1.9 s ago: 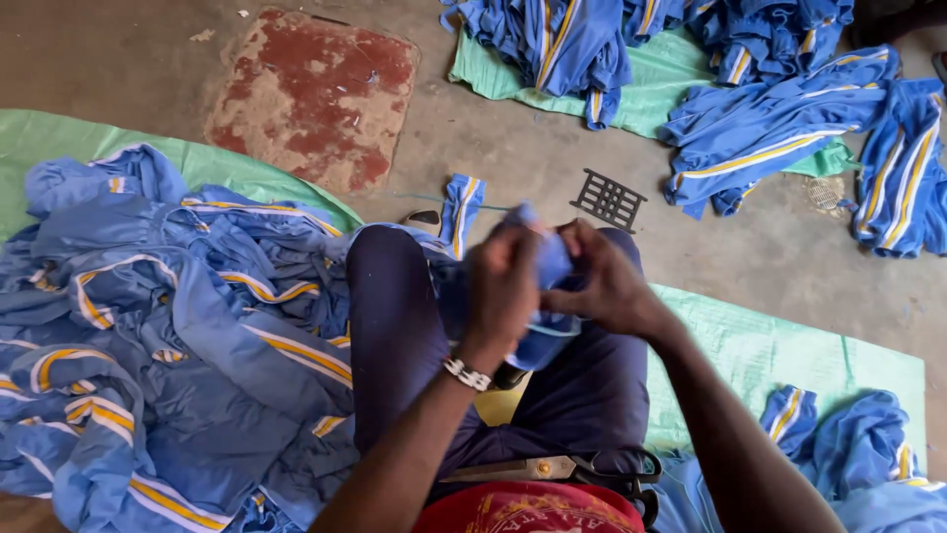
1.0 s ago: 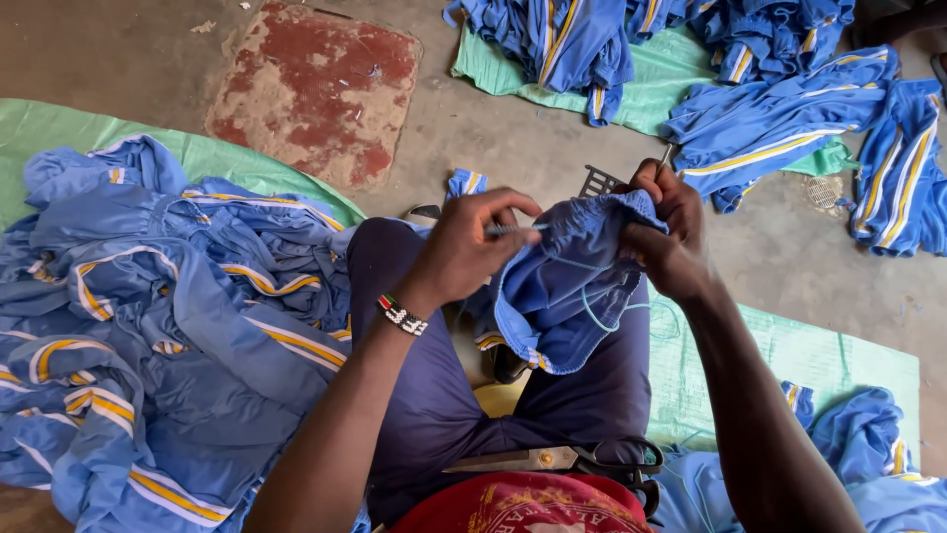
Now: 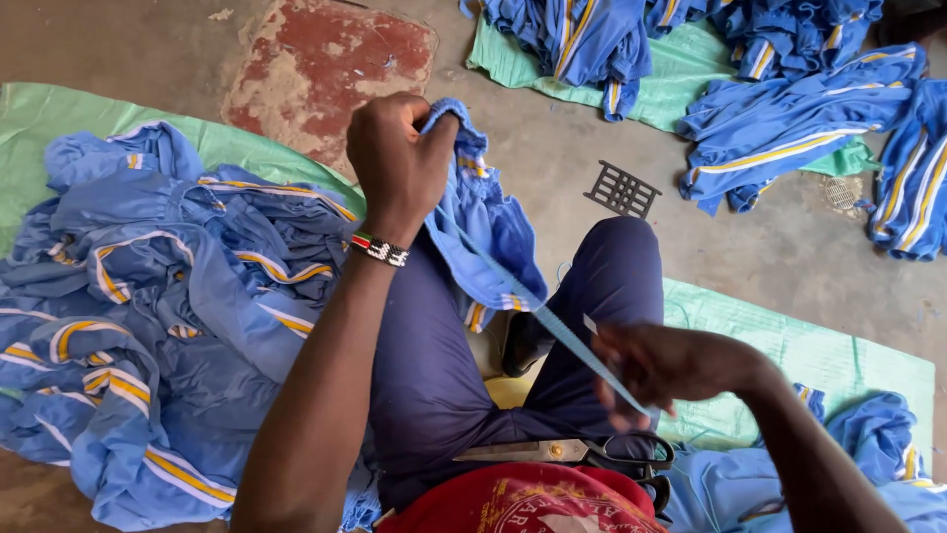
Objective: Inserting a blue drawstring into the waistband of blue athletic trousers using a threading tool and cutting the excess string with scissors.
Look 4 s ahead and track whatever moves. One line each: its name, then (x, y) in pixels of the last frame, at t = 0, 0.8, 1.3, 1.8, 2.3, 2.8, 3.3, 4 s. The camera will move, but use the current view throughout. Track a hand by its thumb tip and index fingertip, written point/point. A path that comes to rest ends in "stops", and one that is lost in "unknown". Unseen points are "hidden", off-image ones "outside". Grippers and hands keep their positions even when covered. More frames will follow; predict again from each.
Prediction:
blue athletic trousers with stripes: (476, 230) (529, 208) (569, 269) (695, 292) (655, 276) (574, 228) (500, 265) (500, 265)
light blue drawstring: (555, 323) (560, 273) (479, 255) (657, 282) (605, 291) (480, 308) (437, 340) (421, 351)
black-handled scissors: (577, 452) (577, 452) (577, 452) (577, 452) (577, 452) (599, 401) (545, 331) (533, 416)
thin metal threading tool: hidden hidden (830, 308) (733, 363) (655, 407) (622, 363) (583, 312) (560, 379)
left hand: (444, 117)/(416, 153) (350, 122)/(332, 145) (330, 132)/(329, 132) (531, 104)/(539, 123) (619, 227)/(606, 256) (477, 252)/(487, 266) (376, 303)/(386, 317) (313, 331)/(327, 338)
right hand: (623, 409)/(611, 373) (690, 246)/(706, 235) (783, 363)/(803, 374) unknown

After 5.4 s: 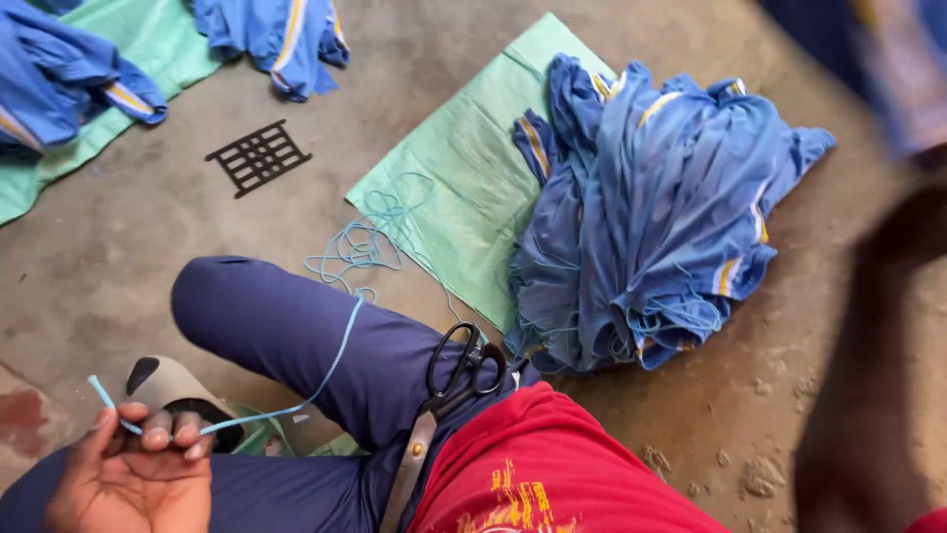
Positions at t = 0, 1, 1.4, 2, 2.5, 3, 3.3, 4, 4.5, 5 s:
blue athletic trousers with stripes: (880, 67) (566, 297) stops
light blue drawstring: (303, 403) (186, 372) (221, 412) (88, 467) (87, 465) (93, 453) (103, 447) (108, 438) (134, 423) (132, 435)
thin metal threading tool: hidden (228, 386) (143, 416) (178, 457) (183, 474) (196, 468) (202, 467) (198, 503) (136, 487) (111, 480)
left hand: (99, 426)/(129, 422) (213, 383)/(229, 361) (153, 445)/(144, 434) (138, 453)/(140, 439) (137, 460)/(138, 448) (152, 449)/(154, 437) (158, 444)/(159, 429) (137, 466)/(139, 457) (121, 478)/(121, 470) (97, 464)/(119, 441)
right hand: (870, 185)/(904, 197) (173, 353)/(135, 359) (127, 324)/(167, 336) (95, 472)/(87, 457) (95, 462)/(90, 459) (114, 449)/(112, 452) (118, 447)/(133, 442) (114, 445)/(123, 429) (130, 430)/(142, 411) (154, 427)/(146, 405)

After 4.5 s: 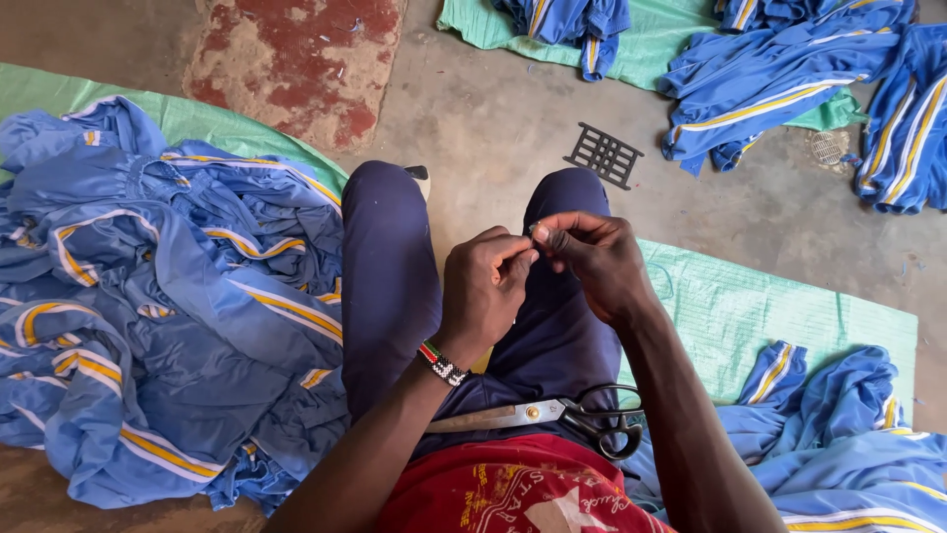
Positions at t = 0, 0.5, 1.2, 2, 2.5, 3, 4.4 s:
blue athletic trousers with stripes: (254, 314) (254, 314) (254, 314) (254, 314) (254, 314) (272, 344) (554, 242)
light blue drawstring: (533, 232) (534, 237) (554, 246) (565, 241) (618, 243) (652, 245) hidden
thin metal threading tool: (524, 259) (512, 241) (557, 253) (503, 244) (446, 250) (626, 156) hidden
left hand: (530, 249)/(532, 245) (530, 231)/(534, 232) (545, 255)/(543, 245) (501, 249)/(503, 247) (459, 273)/(457, 250) (316, 389)/(310, 376) (464, 196)/(492, 137)
right hand: (534, 233)/(537, 232) (537, 245)/(541, 232) (552, 224)/(579, 192) (657, 240)/(682, 216) (470, 255)/(488, 278) (675, 181)/(662, 188) (657, 164)/(690, 152)

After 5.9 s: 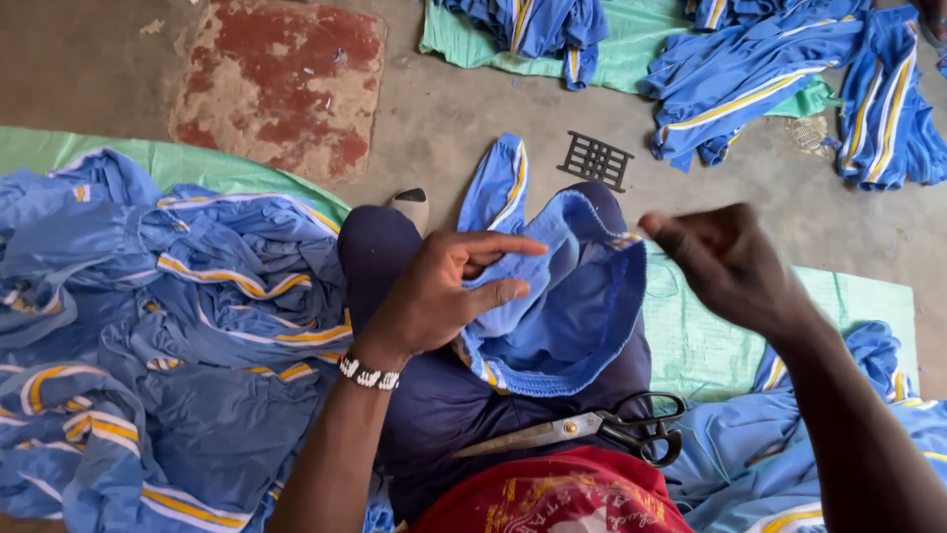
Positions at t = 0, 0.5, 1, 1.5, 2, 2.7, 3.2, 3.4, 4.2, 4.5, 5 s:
blue athletic trousers with stripes: (555, 296) (563, 309) (566, 313) (558, 321) (534, 310) (527, 286) (531, 264) (538, 275) (510, 284) (527, 272) (499, 253)
light blue drawstring: hidden hidden hidden hidden hidden hidden (626, 292) (622, 293) (599, 302) (591, 305) (655, 266)
thin metal threading tool: (627, 238) (563, 269) (586, 266) (603, 249) hidden hidden hidden hidden hidden hidden hidden
left hand: (523, 295)/(545, 254) (544, 298)/(572, 254) (556, 321)/(576, 253) (551, 315)/(568, 248) (510, 265)/(506, 247) (493, 268)/(497, 266) (454, 267)/(483, 244) (501, 270)/(510, 246) (498, 248)/(500, 237) (515, 249)/(511, 245) (422, 231)/(431, 238)
right hand: (651, 231)/(699, 285) (598, 266)/(633, 287) (627, 269)/(682, 308) (569, 271)/(592, 270) (546, 252)/(551, 248) (555, 223)/(562, 228) (558, 219)/(567, 206) (563, 221)/(562, 217) (518, 216)/(539, 223) (567, 179)/(518, 230) (668, 192)/(657, 194)

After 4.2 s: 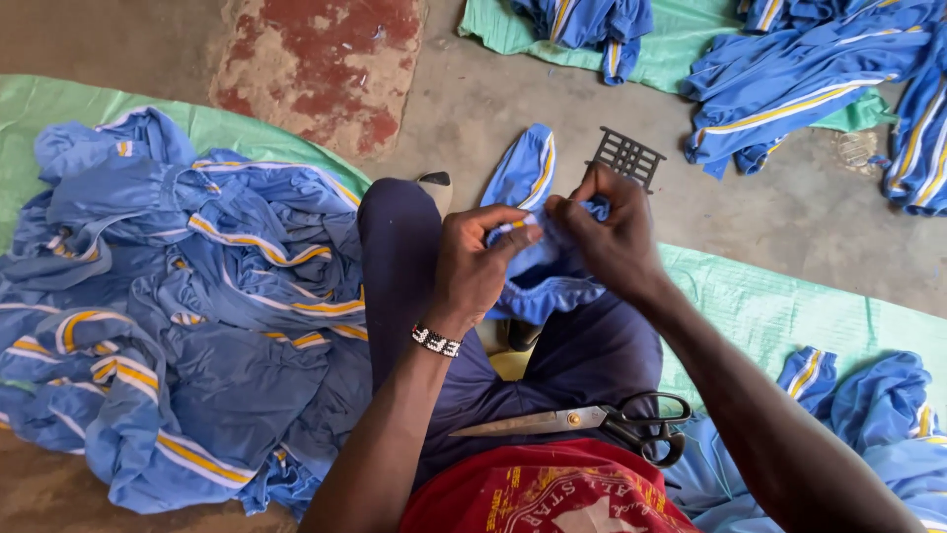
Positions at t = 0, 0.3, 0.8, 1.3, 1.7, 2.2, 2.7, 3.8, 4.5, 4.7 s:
blue athletic trousers with stripes: (540, 266) (558, 256) (529, 234) (555, 234) (548, 227) (559, 256) (572, 249) (531, 249) (561, 261) (563, 244)
light blue drawstring: (629, 292) (620, 295) (691, 262) (669, 261) (652, 261) (629, 283) (618, 283) hidden hidden hidden
left hand: (531, 229)/(534, 218) (548, 231)/(544, 228) (457, 204)/(464, 213) (551, 207)/(543, 206) (482, 225)/(512, 198) (508, 238)/(526, 205) (523, 258)/(555, 236) (450, 206)/(432, 241) (551, 232)/(564, 216) (467, 250)/(497, 222)
right hand: (554, 199)/(574, 208) (611, 163)/(553, 213) (711, 188)/(698, 190) (565, 197)/(572, 187) (629, 166)/(628, 174) (554, 227)/(571, 203) (631, 188)/(643, 200) (695, 209)/(691, 212) (544, 229)/(549, 191) (613, 196)/(622, 198)

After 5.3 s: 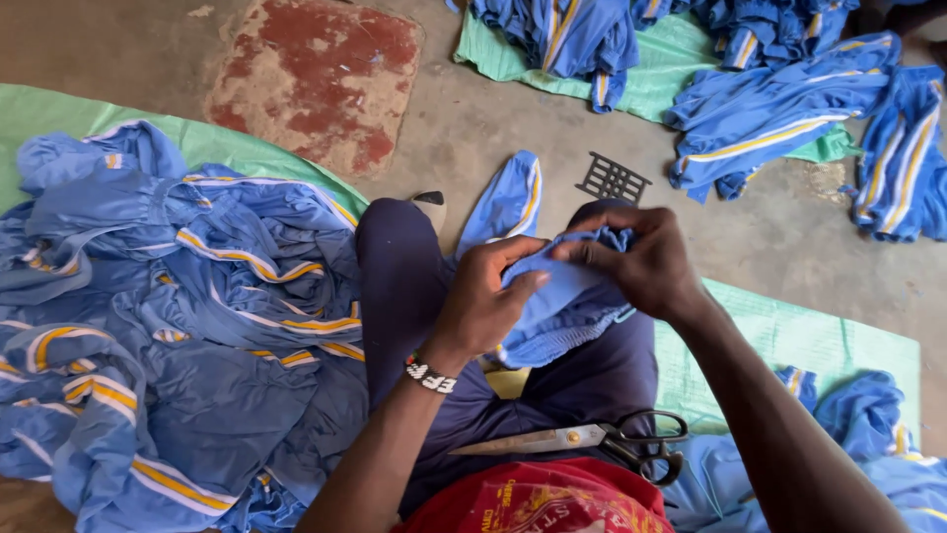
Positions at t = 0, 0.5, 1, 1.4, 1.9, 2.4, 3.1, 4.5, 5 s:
blue athletic trousers with stripes: (559, 296) (571, 293) (544, 304) (546, 290) (543, 243) (537, 273) (562, 284) (568, 288) (544, 269)
light blue drawstring: hidden hidden hidden hidden (631, 315) (688, 301) hidden hidden (639, 313)
left hand: (539, 276)/(557, 260) (536, 278)/(546, 266) (528, 278)/(531, 288) (531, 250)/(525, 278) (503, 189)/(490, 236) (388, 265)/(400, 284) (554, 223)/(562, 227) (556, 256)/(562, 274) (495, 236)/(468, 282)
right hand: (556, 261)/(566, 241) (604, 221)/(618, 226) (551, 234)/(568, 233) (605, 193)/(533, 239) (604, 232)/(619, 212) (728, 218)/(726, 198) (544, 226)/(551, 194) (564, 206)/(576, 238) (661, 213)/(663, 224)

